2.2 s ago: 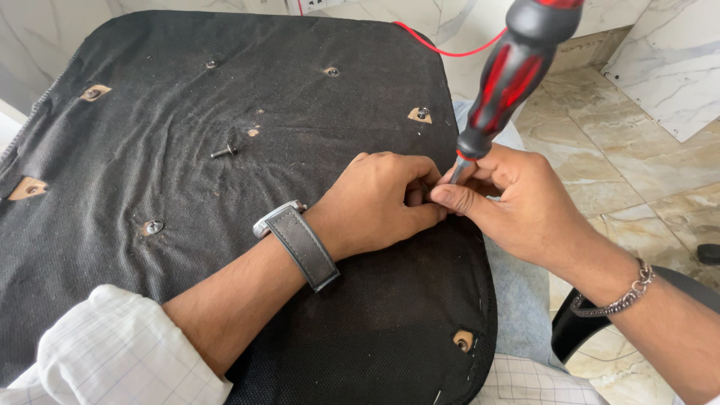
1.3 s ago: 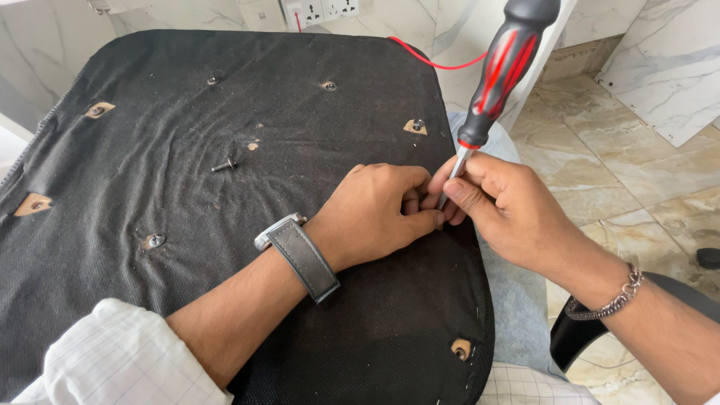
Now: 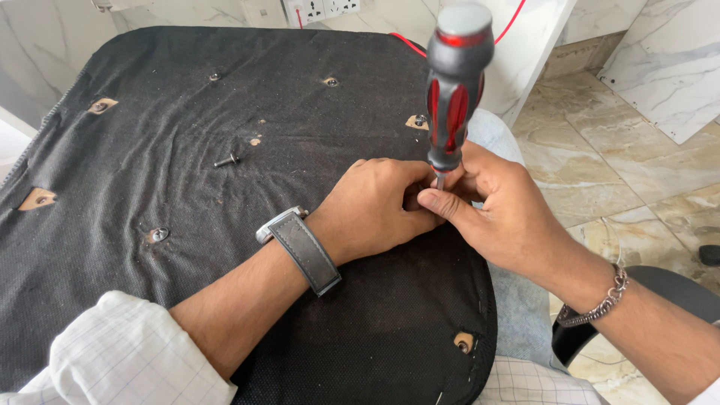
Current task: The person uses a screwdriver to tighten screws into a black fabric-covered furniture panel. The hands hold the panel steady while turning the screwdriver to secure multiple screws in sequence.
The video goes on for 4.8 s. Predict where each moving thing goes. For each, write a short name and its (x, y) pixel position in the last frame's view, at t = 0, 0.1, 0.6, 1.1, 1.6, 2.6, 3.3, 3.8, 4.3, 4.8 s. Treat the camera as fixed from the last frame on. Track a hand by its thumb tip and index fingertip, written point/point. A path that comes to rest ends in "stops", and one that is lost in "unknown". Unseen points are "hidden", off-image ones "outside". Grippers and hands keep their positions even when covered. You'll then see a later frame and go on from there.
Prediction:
red and black screwdriver: (450, 116) (453, 106) (494, 112) (486, 126) (458, 112) (355, 78) (341, 86) (293, 82) (267, 82) (231, 76)
black fabric-covered seat panel: (261, 201) (261, 201) (261, 201) (261, 201) (274, 205) (348, 189) (341, 194) stops
small silver screw: hidden hidden hidden (436, 214) (441, 212) (513, 173) stops
small silver screw: (159, 234) (159, 234) (159, 234) (159, 234) (159, 234) (159, 234) (159, 234) (159, 234) (228, 223) hidden
left hand: (438, 215)/(429, 196) (440, 214)/(426, 199) (443, 216)/(426, 203) (219, 127)/(222, 121) (73, 186)/(37, 223) (147, 183)/(153, 231) (270, 244)/(265, 211) (266, 208)/(263, 204) (269, 211)/(263, 205) (269, 215)/(247, 209)
right hand: (427, 199)/(433, 192) (432, 196)/(426, 186) (437, 194)/(444, 190) (439, 199)/(444, 201) (429, 191)/(432, 198) (385, 111)/(372, 147) (347, 99)/(354, 150) (263, 134)/(269, 167) (237, 162)/(250, 181) (217, 177)/(240, 183)

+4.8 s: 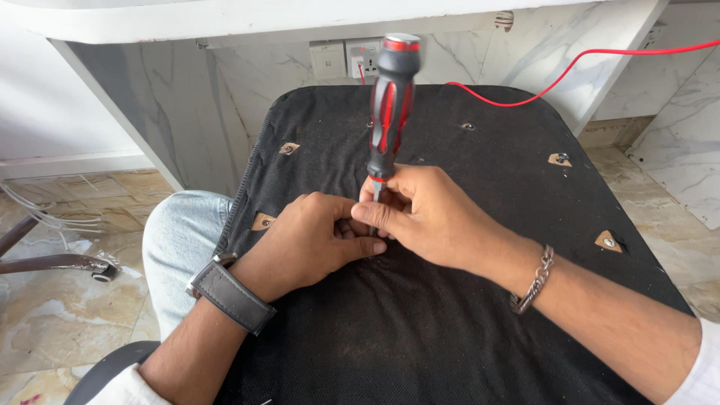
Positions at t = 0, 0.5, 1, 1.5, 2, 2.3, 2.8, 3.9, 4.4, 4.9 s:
red and black screwdriver: (387, 129) (409, 143) (364, 156) (382, 153) (394, 146) (400, 142) (402, 145) (385, 145) (398, 142) (395, 150)
left hand: (381, 250)/(356, 241) (378, 260)/(363, 255) (379, 261)/(357, 250) (381, 260)/(355, 251) (382, 259)/(352, 251) (383, 258)/(356, 247) (382, 258)/(356, 251) (378, 262)/(357, 249) (379, 257)/(361, 241) (379, 261)/(359, 252)
right hand: (356, 211)/(367, 218) (381, 197)/(369, 219) (356, 228)/(366, 234) (362, 227)/(382, 233) (367, 222)/(370, 219) (374, 214)/(378, 222) (372, 220)/(381, 218) (369, 224)/(361, 229) (373, 216)/(358, 223) (370, 223)/(374, 227)

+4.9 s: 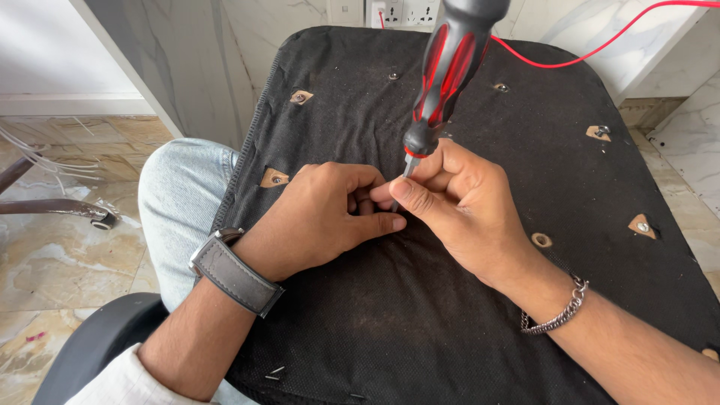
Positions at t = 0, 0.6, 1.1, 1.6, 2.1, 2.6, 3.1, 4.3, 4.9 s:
red and black screwdriver: (439, 96) (436, 93) (430, 89) (423, 80) (427, 80) (433, 92) (421, 94) (436, 87) (418, 96)
left hand: (404, 226)/(380, 214) (406, 224)/(381, 214) (406, 222)/(378, 209) (404, 215)/(371, 211) (404, 217)/(373, 208) (406, 223)/(381, 211) (402, 221)/(378, 216) (403, 216)/(377, 209) (401, 215)/(390, 191)
right hand: (400, 181)/(403, 186) (395, 188)/(398, 188) (400, 187)/(392, 190) (397, 182)/(384, 190) (399, 175)/(378, 182) (399, 183)/(397, 187) (393, 190)/(406, 188) (391, 184)/(394, 187) (389, 193)/(392, 198)

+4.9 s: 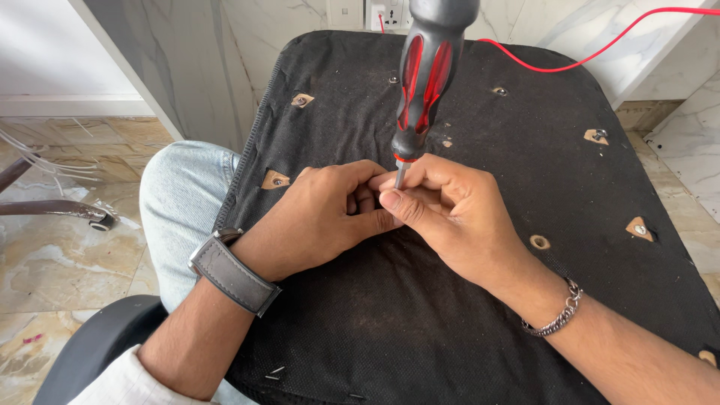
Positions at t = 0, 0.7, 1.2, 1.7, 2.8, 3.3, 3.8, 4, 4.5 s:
red and black screwdriver: (420, 101) (424, 100) (432, 93) (441, 89) (437, 86) (432, 89) (446, 94) (425, 84) (420, 85)
left hand: (402, 219)/(391, 195) (402, 223)/(389, 201) (401, 228)/(381, 209) (402, 224)/(379, 211) (401, 224)/(377, 213) (403, 223)/(382, 207) (403, 225)/(378, 211) (403, 224)/(382, 206) (403, 219)/(374, 208)
right hand: (391, 197)/(394, 202) (392, 198)/(393, 194) (397, 190)/(384, 184) (401, 180)/(387, 188) (400, 180)/(387, 187) (402, 176)/(385, 186) (402, 179)/(392, 184) (403, 177)/(382, 185) (403, 174)/(379, 185)

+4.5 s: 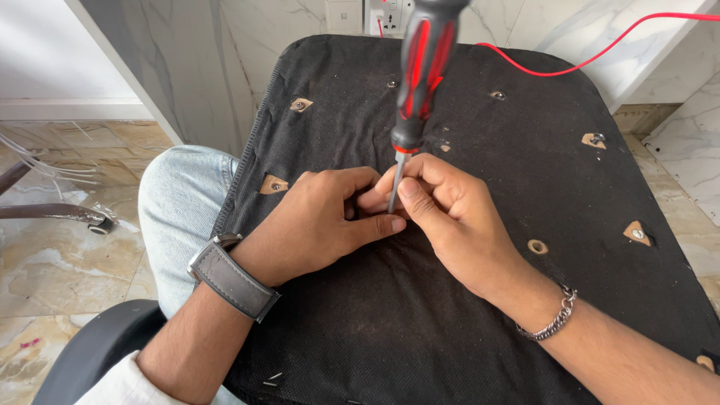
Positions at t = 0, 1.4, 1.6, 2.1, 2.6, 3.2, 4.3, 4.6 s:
red and black screwdriver: (419, 92) (433, 92) (419, 95) (418, 89) (406, 90) (409, 94) (425, 90) (420, 103)
left hand: (402, 225)/(374, 213) (403, 228)/(378, 214) (404, 228)/(388, 211) (402, 227)/(385, 210) (401, 226)/(377, 213) (404, 226)/(373, 220) (404, 226)/(385, 215) (407, 227)/(387, 213)
right hand: (402, 180)/(378, 191) (400, 183)/(384, 194) (396, 191)/(394, 187) (397, 191)/(390, 184) (394, 191)/(385, 189) (391, 193)/(388, 192) (395, 190)/(405, 184) (390, 197)/(402, 197)

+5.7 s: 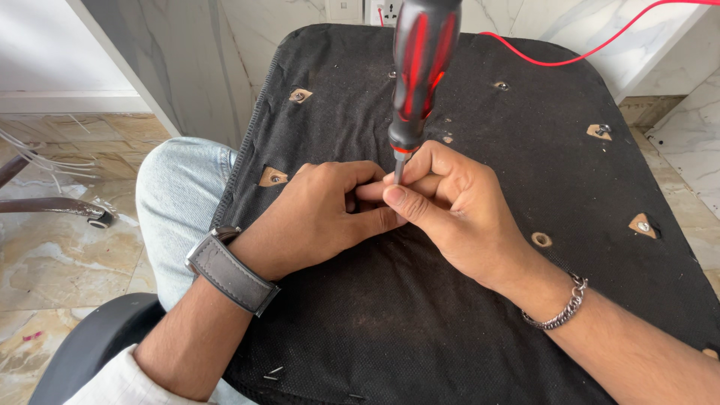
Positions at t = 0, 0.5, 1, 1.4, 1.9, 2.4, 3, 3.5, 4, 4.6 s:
red and black screwdriver: (416, 90) (439, 91) (376, 96) (383, 90) (393, 87) (410, 85) (454, 81) (388, 87) (448, 81) (415, 81)
left hand: (405, 218)/(381, 207) (406, 220)/(386, 210) (399, 220)/(383, 208) (404, 218)/(370, 218) (402, 220)/(389, 203) (406, 219)/(386, 207) (409, 216)/(386, 208) (407, 217)/(388, 203) (407, 216)/(381, 210) (407, 217)/(382, 207)
right hand: (391, 189)/(394, 190) (394, 186)/(404, 189) (383, 193)/(393, 191) (388, 190)/(392, 188) (384, 190)/(399, 188) (386, 187)/(394, 193) (398, 178)/(402, 187) (387, 192)/(386, 188) (394, 179)/(392, 186) (394, 182)/(380, 188)

